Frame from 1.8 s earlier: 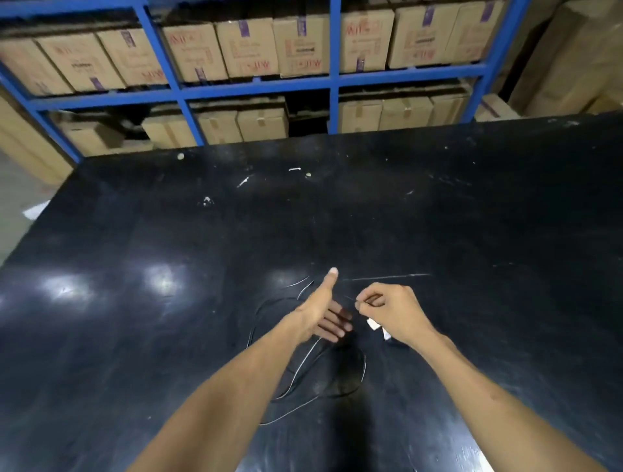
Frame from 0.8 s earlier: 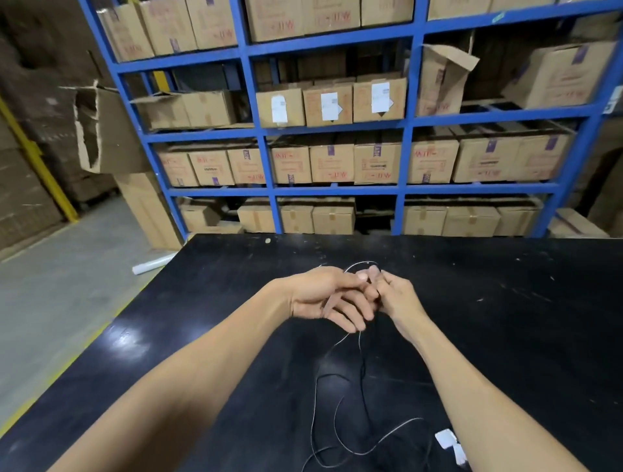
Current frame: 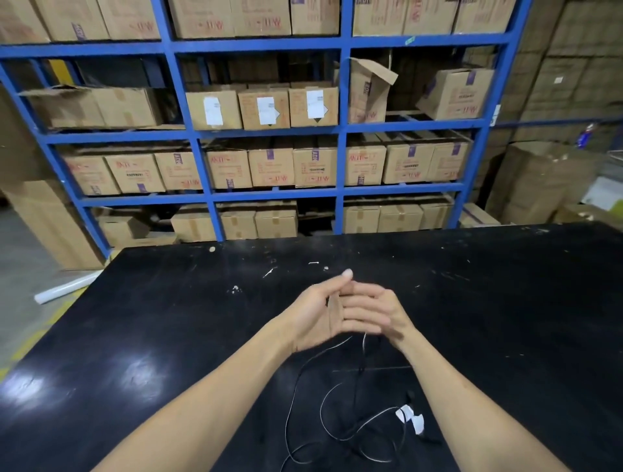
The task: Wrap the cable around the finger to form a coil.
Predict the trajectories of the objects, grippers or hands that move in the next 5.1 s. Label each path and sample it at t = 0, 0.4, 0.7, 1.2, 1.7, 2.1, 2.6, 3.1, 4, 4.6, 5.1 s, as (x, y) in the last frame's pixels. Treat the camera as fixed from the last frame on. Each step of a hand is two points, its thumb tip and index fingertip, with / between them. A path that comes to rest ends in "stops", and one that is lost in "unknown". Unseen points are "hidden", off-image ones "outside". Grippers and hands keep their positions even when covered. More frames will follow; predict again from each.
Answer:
black cable: (346, 389) (345, 370) (374, 353) (334, 331) (313, 304) (335, 335) (341, 364) (343, 365) (351, 360) (336, 366) (341, 355)
left hand: (358, 275)/(386, 298) (258, 211)/(274, 202) (298, 259)/(320, 261) (250, 198)/(277, 188) (234, 186)/(251, 181) (292, 275)/(286, 292) (233, 180)/(239, 199) (281, 194)/(289, 207) (290, 214)/(315, 216) (298, 231)/(322, 239) (297, 241)/(321, 265)
right hand: (350, 296)/(342, 302) (335, 339)/(342, 362) (346, 251)/(346, 246) (317, 284)/(305, 296) (321, 326)/(333, 349) (343, 300)/(331, 299) (385, 364)/(370, 362) (327, 274)/(318, 279) (361, 286)/(349, 291) (315, 288)/(311, 254) (331, 250)/(321, 245)

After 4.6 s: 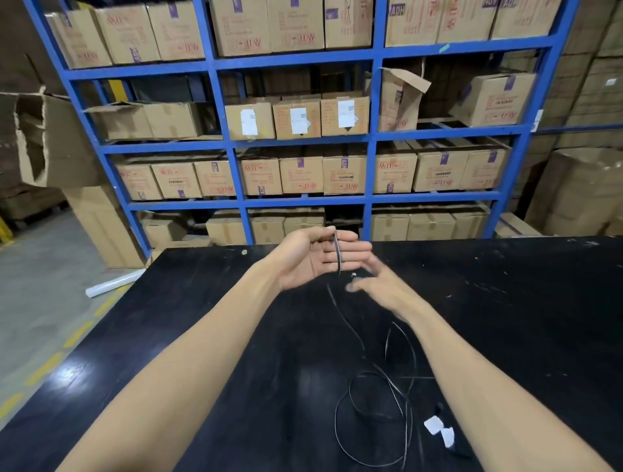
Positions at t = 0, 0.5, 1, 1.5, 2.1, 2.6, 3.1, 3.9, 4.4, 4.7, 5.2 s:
black cable: (368, 365) (372, 355) (372, 360) (362, 348) (363, 336) (369, 367) (325, 240) (342, 248) (321, 268) (347, 253) (294, 236)
left hand: (333, 234)/(355, 242) (332, 243)/(354, 267) (340, 253)/(374, 261) (292, 237)/(314, 236) (304, 207)/(332, 197) (329, 258)/(346, 265) (294, 186)/(320, 181) (321, 214)/(357, 209) (320, 251)/(334, 258) (332, 224)/(365, 222) (285, 208)/(298, 214)
right hand: (347, 289)/(343, 257) (363, 254)/(354, 249) (362, 263)/(352, 264) (362, 274)/(363, 287) (337, 274)/(324, 279) (358, 228)/(360, 231) (338, 279)/(323, 285) (354, 236)/(347, 245) (359, 238)/(359, 236) (364, 226)/(358, 228) (362, 239)/(362, 245)

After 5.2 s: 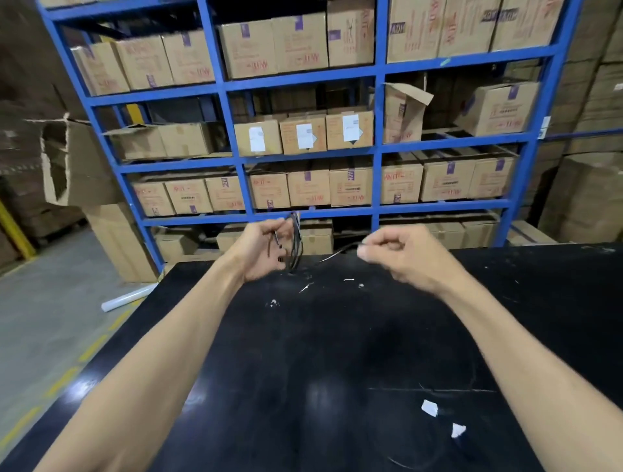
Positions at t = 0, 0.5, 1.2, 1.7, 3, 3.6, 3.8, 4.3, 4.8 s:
black cable: (296, 248) (352, 248) (354, 298) (299, 218) (278, 247) (318, 272) (314, 266) (313, 263) (328, 262)
left hand: (287, 221)/(300, 227) (330, 216)/(363, 210) (345, 275)/(369, 282) (271, 191)/(294, 184) (272, 228)/(285, 236) (306, 250)/(340, 264) (298, 241)/(303, 258) (299, 232)/(284, 262) (299, 240)/(326, 255)
right hand: (359, 250)/(360, 255) (361, 247)/(353, 262) (359, 215)/(357, 211) (339, 285)/(333, 284) (330, 273)/(321, 270) (336, 239)/(331, 239) (335, 244)/(326, 243) (326, 246)/(323, 248) (344, 239)/(336, 234)

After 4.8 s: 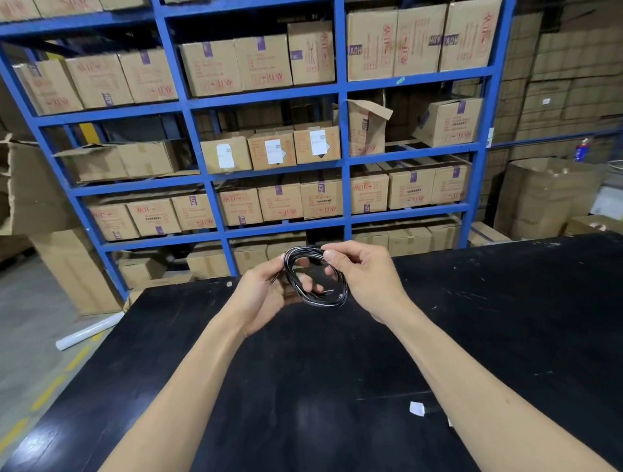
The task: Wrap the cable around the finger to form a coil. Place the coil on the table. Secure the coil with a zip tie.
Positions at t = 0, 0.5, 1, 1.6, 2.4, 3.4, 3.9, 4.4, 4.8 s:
black cable: (315, 276) (315, 286) (346, 291) (406, 323) (412, 388) (403, 403) (421, 401) (421, 386) (423, 381)
zip tie with white tag: (452, 422) (452, 422) (452, 422) (452, 422) (456, 408) (439, 383) (432, 371) (413, 352) (424, 344)
left hand: (285, 257)/(313, 269) (291, 258)/(302, 279) (319, 277)/(338, 286) (393, 301)/(397, 307) (401, 378)/(403, 380) (396, 391)/(397, 394) (413, 380)/(415, 384) (410, 372)/(415, 375) (412, 368)/(420, 360)
right hand: (329, 252)/(321, 248) (337, 276)/(324, 251) (355, 265)/(348, 254) (414, 302)/(410, 296) (445, 413)/(455, 405) (447, 403)/(437, 392) (434, 406)/(440, 398) (429, 377)/(427, 365) (435, 367)/(437, 362)

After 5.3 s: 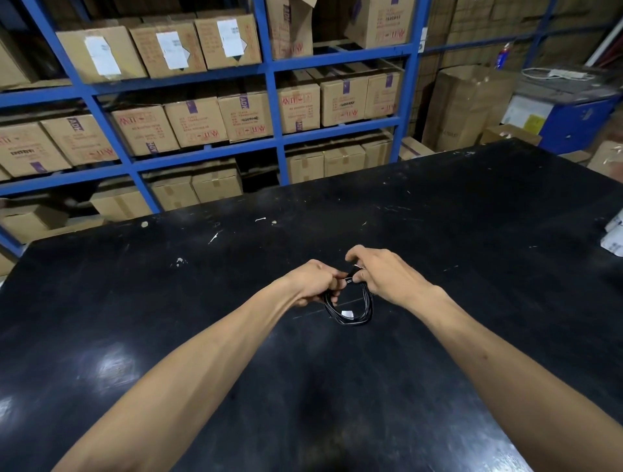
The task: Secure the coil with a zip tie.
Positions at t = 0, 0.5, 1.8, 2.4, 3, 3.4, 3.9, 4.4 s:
black cable: (349, 301) (354, 281) (318, 294) (323, 296) (343, 293) (356, 285) (347, 279) (354, 274)
zip tie with white tag: (352, 272) (350, 255) (307, 312) (313, 315) (335, 313) (340, 304) (330, 293) (335, 285)
zip tie with white tag: (348, 314) (348, 314) (348, 314) (341, 284) (342, 275) (353, 266) (348, 255) (364, 249)
left hand: (333, 289)/(351, 282) (335, 284)/(342, 281) (304, 285)/(303, 286) (310, 285)/(308, 286) (333, 278)/(336, 277) (346, 270)/(353, 267) (342, 273)/(339, 262) (341, 271)/(335, 263)
right hand: (367, 272)/(351, 262) (353, 296)/(349, 263) (346, 310)/(354, 305) (347, 288)/(353, 292) (343, 276)/(348, 267) (360, 271)/(365, 264) (351, 261)/(351, 261) (369, 249)/(361, 240)

